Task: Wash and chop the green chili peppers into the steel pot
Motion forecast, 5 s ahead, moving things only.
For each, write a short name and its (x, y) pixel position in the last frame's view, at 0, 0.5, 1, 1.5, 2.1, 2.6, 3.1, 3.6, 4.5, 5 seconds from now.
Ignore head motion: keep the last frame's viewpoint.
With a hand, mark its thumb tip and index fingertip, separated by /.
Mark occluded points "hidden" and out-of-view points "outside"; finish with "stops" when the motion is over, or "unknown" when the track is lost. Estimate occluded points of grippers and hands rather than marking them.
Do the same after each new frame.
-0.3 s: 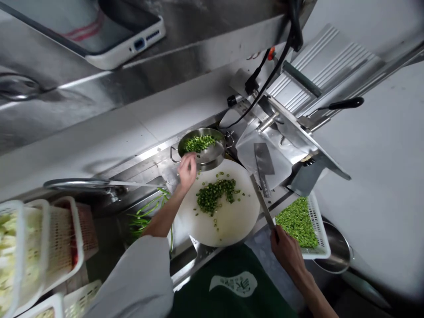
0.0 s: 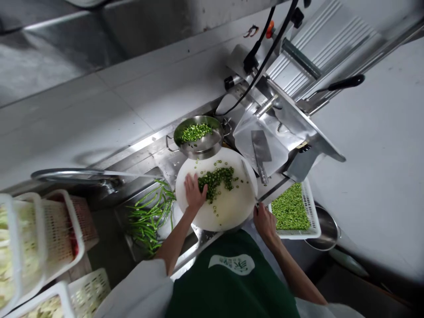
black-handled cleaver: (251, 185) (234, 183) (232, 188) (231, 193) (217, 168) (251, 191) (247, 183) (240, 179) (211, 162) (252, 194)
chopped green chili peppers: (216, 180) (218, 183) (217, 180) (219, 178) (198, 132) stops
left hand: (207, 186)/(198, 175) (215, 201)/(215, 179) (229, 193)/(222, 177) (233, 192)/(231, 180) (209, 132)/(206, 125) (198, 168)/(196, 161) (219, 185)/(213, 166) (228, 170)/(222, 159) (202, 124)/(202, 127) (167, 135)/(157, 135)
right hand: (256, 207)/(256, 208) (244, 202)/(245, 205) (232, 205)/(236, 210) (228, 208)/(232, 214) (219, 179)/(224, 184) (250, 204)/(255, 212) (246, 197)/(252, 203) (239, 193)/(244, 196) (213, 178)/(219, 180) (254, 212)/(258, 218)

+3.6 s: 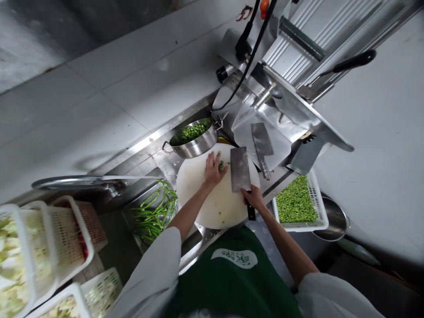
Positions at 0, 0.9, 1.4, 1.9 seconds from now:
black-handled cleaver: (241, 174) (209, 160) (254, 189) (247, 197)
chopped green chili peppers: (194, 132) (194, 132) (194, 132) (187, 126)
left hand: (228, 166)/(222, 155) (198, 119)/(198, 122) (163, 133)/(153, 134) (179, 151)/(175, 149)
right hand: (241, 188)/(246, 191) (212, 176)/(218, 178) (256, 207)/(261, 213) (256, 217)/(257, 222)

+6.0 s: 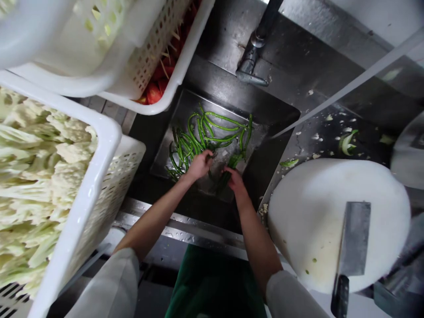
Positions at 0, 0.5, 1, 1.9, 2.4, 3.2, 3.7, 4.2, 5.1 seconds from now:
bunch of whole green chili peppers: (209, 137) (222, 162) (258, 177) (250, 164) (256, 166) (258, 156) (267, 148) (280, 156) (231, 158)
left hand: (218, 165)/(217, 158) (215, 165)/(216, 158) (239, 151)/(245, 152) (241, 153)/(242, 153) (251, 141)/(250, 139) (225, 130)/(225, 118) (222, 181)/(229, 182) (228, 172)/(228, 173) (239, 180)/(232, 174)
right hand: (223, 166)/(226, 168) (220, 167)/(221, 161) (243, 170)/(243, 174) (243, 160)/(243, 157) (244, 163)/(245, 164) (242, 157)/(245, 155) (247, 150)/(252, 150) (260, 158)/(264, 157) (230, 164)/(226, 156)

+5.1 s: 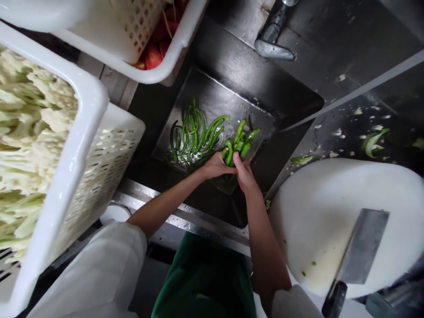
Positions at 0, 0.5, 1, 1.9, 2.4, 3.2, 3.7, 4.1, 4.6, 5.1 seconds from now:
bunch of whole green chili peppers: (237, 147) (155, 164) (165, 159) (230, 176) (229, 158) (217, 152) (245, 187) (293, 241) (408, 315) (399, 309)
left hand: (243, 172)/(236, 165) (181, 179)/(179, 175) (187, 175)/(184, 171) (245, 201)/(238, 187) (224, 171)/(221, 169) (219, 168)/(217, 160) (265, 215)/(260, 180) (299, 257)/(296, 215) (389, 276)/(366, 235) (413, 293)/(376, 273)

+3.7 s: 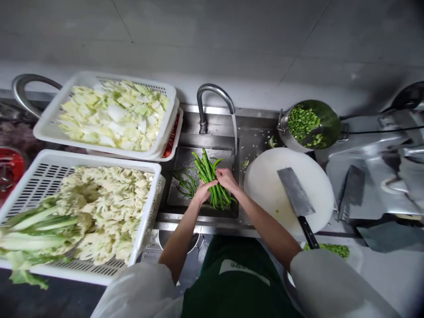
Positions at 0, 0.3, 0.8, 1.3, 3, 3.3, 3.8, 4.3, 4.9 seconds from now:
bunch of whole green chili peppers: (211, 178) (222, 181) (256, 184) (277, 192) (274, 185) (238, 175) (216, 174) (197, 169) (202, 138)
left hand: (218, 182)/(217, 175) (228, 186)/(230, 179) (255, 179)/(261, 176) (281, 186)/(282, 191) unknown
right hand: (214, 172)/(216, 178) (227, 162)/(226, 167) (279, 199)/(272, 196) (291, 208)/(286, 211) (279, 173)/(276, 176) (259, 191)/(256, 191) (245, 182)/(243, 186) (220, 182)/(218, 181) (235, 97)/(234, 101)

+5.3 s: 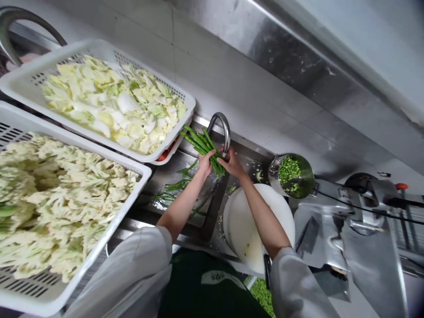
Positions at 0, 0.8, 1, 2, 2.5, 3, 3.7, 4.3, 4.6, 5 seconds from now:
black-handled cleaver: (267, 263) (267, 263) (267, 263) (267, 263) (267, 263) (275, 236) (316, 267) (311, 263) (303, 259) (301, 256)
bunch of whole green chili peppers: (207, 150) (215, 142) (216, 143) (200, 183) (188, 188) (220, 202) (267, 232) (263, 239) (264, 233) (261, 228)
left hand: (217, 149)/(212, 148) (224, 142)/(220, 140) (224, 145)/(221, 141) (209, 184)/(206, 182) (187, 206)/(186, 193) (219, 211)/(227, 199) (268, 247)/(274, 222) (266, 255)/(267, 225) (270, 247)/(269, 224) (268, 242)/(268, 222)
right hand: (218, 156)/(220, 148) (222, 160)/(222, 153) (223, 170)/(223, 156) (208, 167)/(207, 165) (202, 146)/(203, 143) (265, 268)/(269, 254) (296, 280)/(291, 267) (292, 280)/(287, 269) stops

